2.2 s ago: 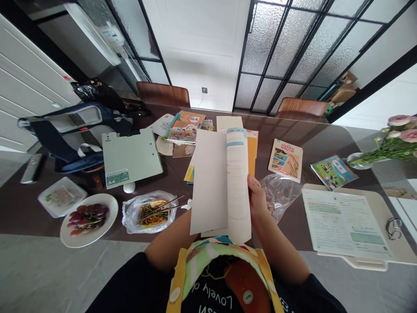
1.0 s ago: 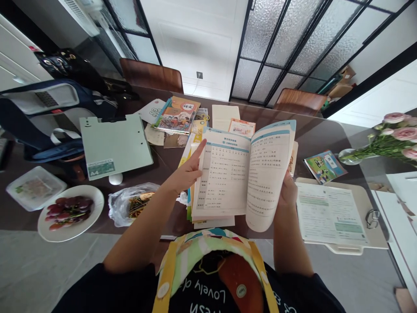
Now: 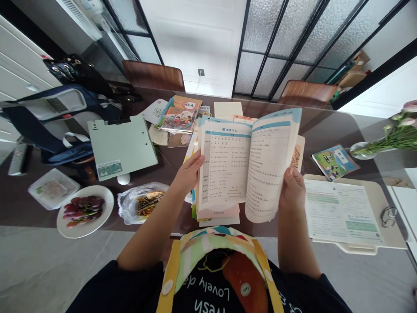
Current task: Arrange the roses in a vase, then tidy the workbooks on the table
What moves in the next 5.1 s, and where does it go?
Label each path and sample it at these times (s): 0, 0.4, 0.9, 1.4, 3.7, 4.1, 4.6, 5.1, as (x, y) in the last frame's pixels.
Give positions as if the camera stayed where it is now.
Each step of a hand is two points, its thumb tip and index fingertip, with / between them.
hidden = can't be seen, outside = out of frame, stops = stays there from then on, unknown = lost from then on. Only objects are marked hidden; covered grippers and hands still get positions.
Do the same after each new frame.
orange and white class notes workbook: (246, 167) (257, 165) (257, 166) (254, 167) (305, 215) (302, 206) stops
left hand: (204, 156)/(208, 147) (195, 152)/(200, 146) (194, 151)/(198, 143) (204, 158)/(201, 136) (292, 231)/(293, 213) (230, 178)/(234, 174) (173, 125)/(164, 119) (177, 127)/(171, 128)
right hand: (288, 168)/(281, 169) (317, 172)/(309, 165) (321, 170)/(307, 163) (310, 164)/(299, 157) unknown

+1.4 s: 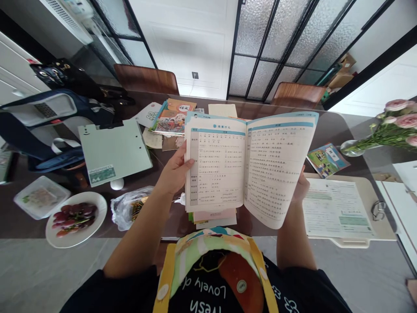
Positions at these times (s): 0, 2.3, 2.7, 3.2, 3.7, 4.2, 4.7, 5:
orange and white class notes workbook: (248, 167) (299, 212) (297, 201) stops
plastic-covered illustrated Chinese textbook: (175, 117) (175, 117) (175, 117) (176, 117) (175, 120) (259, 124) (314, 156) (323, 164)
left hand: (197, 160)/(194, 138) (288, 229)/(288, 212) (225, 179)/(229, 175) (167, 128)/(158, 123) (172, 130)/(165, 131) (258, 138)/(253, 134) (316, 156)/(316, 154) (301, 167)/(305, 165)

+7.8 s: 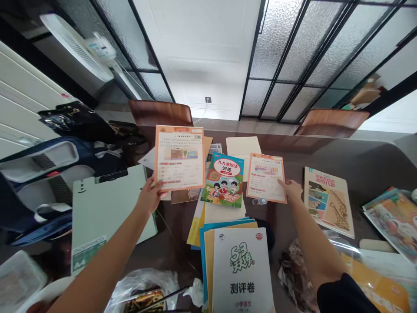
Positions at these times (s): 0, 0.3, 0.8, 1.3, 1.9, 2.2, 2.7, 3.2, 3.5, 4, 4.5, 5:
orange-bordered worksheet with pink picture: (267, 177) (288, 165) (243, 178) (249, 168) (254, 161) stops
orange-bordered worksheet with brown picture: (179, 157) (192, 172) (207, 181) (222, 170) hidden hidden hidden hidden hidden hidden hidden hidden
tan dictation notebook: hidden (183, 158) (183, 158) (183, 158) (189, 157) (188, 157) (180, 151) (261, 291) (255, 292) (243, 285) (266, 239) (266, 239)
white 5·3 Chinese test booklet with pink band: (242, 270) (242, 270) (242, 270) (242, 270) (242, 270) (242, 270) (242, 270) (242, 270) (219, 267) (192, 283) (239, 265) (235, 262)
light blue workbooks: hidden hidden (166, 152) (166, 152) (166, 152) (166, 152) (166, 152) (166, 152) (166, 152) (166, 152) (183, 162) (190, 158)
left hand: (166, 180)/(160, 181) (175, 193)/(170, 194) (196, 202)/(193, 202) (195, 179)/(196, 180) (173, 175)/(167, 172) (179, 173)/(167, 167) (162, 172)/(157, 170) outside (226, 295)/(221, 276) outside (179, 185)/(177, 183) (176, 170)/(172, 168)
right hand: (280, 177)/(285, 180) (295, 172)/(297, 171) (263, 181)/(262, 180) (257, 171)/(259, 164) (260, 165)/(264, 161) (259, 173)/(264, 163) (239, 212)/(240, 202) (282, 282)/(281, 259) (274, 286)/(275, 269) (262, 273)/(271, 248) (258, 268)/(255, 255) (255, 265)/(251, 254)

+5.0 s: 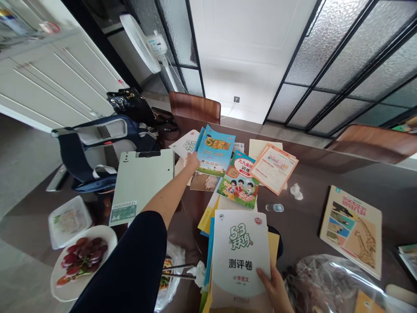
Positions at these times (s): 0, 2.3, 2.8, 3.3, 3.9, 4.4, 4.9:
tan dictation notebook: (274, 246) (274, 246) (274, 246) (274, 246) (274, 246) (260, 271) (238, 311)
white 5·3 Chinese test booklet with pink band: (240, 258) (251, 274) (251, 274) (251, 278) (249, 298) (245, 288) outside
light blue workbooks: (214, 151) (219, 269) (219, 269) (221, 267) (225, 270) (220, 270) outside
white 5·3 math test booklet: (186, 144) hidden (165, 141) (186, 169) (216, 177) (200, 169) (195, 174)
right hand: (260, 268)/(256, 257) (290, 183)/(291, 179) (285, 174)/(294, 171) (244, 247)/(243, 232) (244, 269)/(247, 260) (238, 253)/(238, 241) outside

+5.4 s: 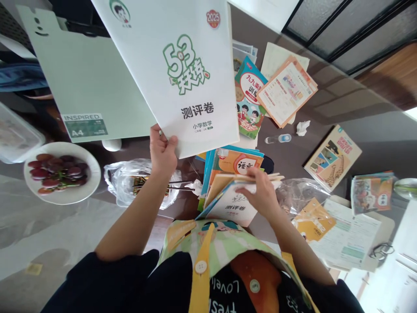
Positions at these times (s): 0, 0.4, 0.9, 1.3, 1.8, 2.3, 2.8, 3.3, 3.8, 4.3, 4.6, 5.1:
orange-bordered worksheet with pink picture: (288, 90) (288, 90) (288, 90) (288, 90) (288, 90) (288, 90) (288, 90) (288, 90) (290, 93) outside (287, 186) (250, 193)
tan dictation notebook: (225, 183) (219, 169) (219, 176) (219, 184) (228, 178) hidden hidden hidden hidden hidden hidden hidden
white 5·3 Chinese test booklet with pink band: (236, 204) (234, 196) (239, 211) (235, 203) (233, 207) (231, 220) hidden hidden hidden hidden hidden hidden
white 5·3 math test booklet: (182, 74) (166, 66) (181, 72) (176, 76) (183, 79) (240, 145) (231, 191) (223, 191) stops
left hand: (178, 137)/(167, 127) (167, 133)/(157, 124) (175, 135)/(165, 125) (172, 138)/(161, 129) (174, 140)/(163, 131) (207, 180)/(204, 170) (217, 198)/(208, 177) (235, 166)/(240, 149) (266, 103)/(267, 87) (275, 105)/(274, 97) (262, 171)/(266, 164) (230, 120)/(228, 110)
right hand: (240, 186)/(243, 172) (233, 176)/(236, 164) (240, 198)/(239, 191) (239, 184)/(238, 170) (245, 190)/(243, 177) (286, 194)/(267, 177) (250, 201)/(261, 186) (293, 164)/(289, 161) (295, 104)/(299, 100) (407, 108)/(416, 105) (304, 191)/(304, 186) (264, 199)/(262, 195)

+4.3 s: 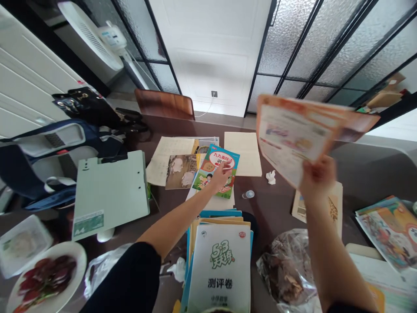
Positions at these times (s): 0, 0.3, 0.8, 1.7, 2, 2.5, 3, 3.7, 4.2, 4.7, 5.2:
blue-green multiplication workbook: (216, 171) (216, 171) (217, 171) (128, 179) (112, 177) (167, 189) outside hidden hidden hidden hidden
orange-bordered worksheet with pink picture: (298, 141) (256, 248) (233, 265) (222, 269) (222, 271) outside outside outside outside outside outside
stack of colourful workbooks: (218, 218) (218, 218) (218, 218) (212, 263) (213, 265) outside outside outside outside (229, 312) (287, 281)
left hand: (232, 171)/(232, 165) (217, 239)/(231, 227) (201, 190)/(200, 182) (141, 221)/(130, 206) (137, 212)/(124, 203) (165, 229)/(163, 213) outside unknown
right hand: (302, 163)/(306, 159) (277, 250)/(279, 244) (251, 271)/(252, 264) (241, 251)/(244, 242) (236, 261)/(235, 246) outside/(239, 309) outside unknown

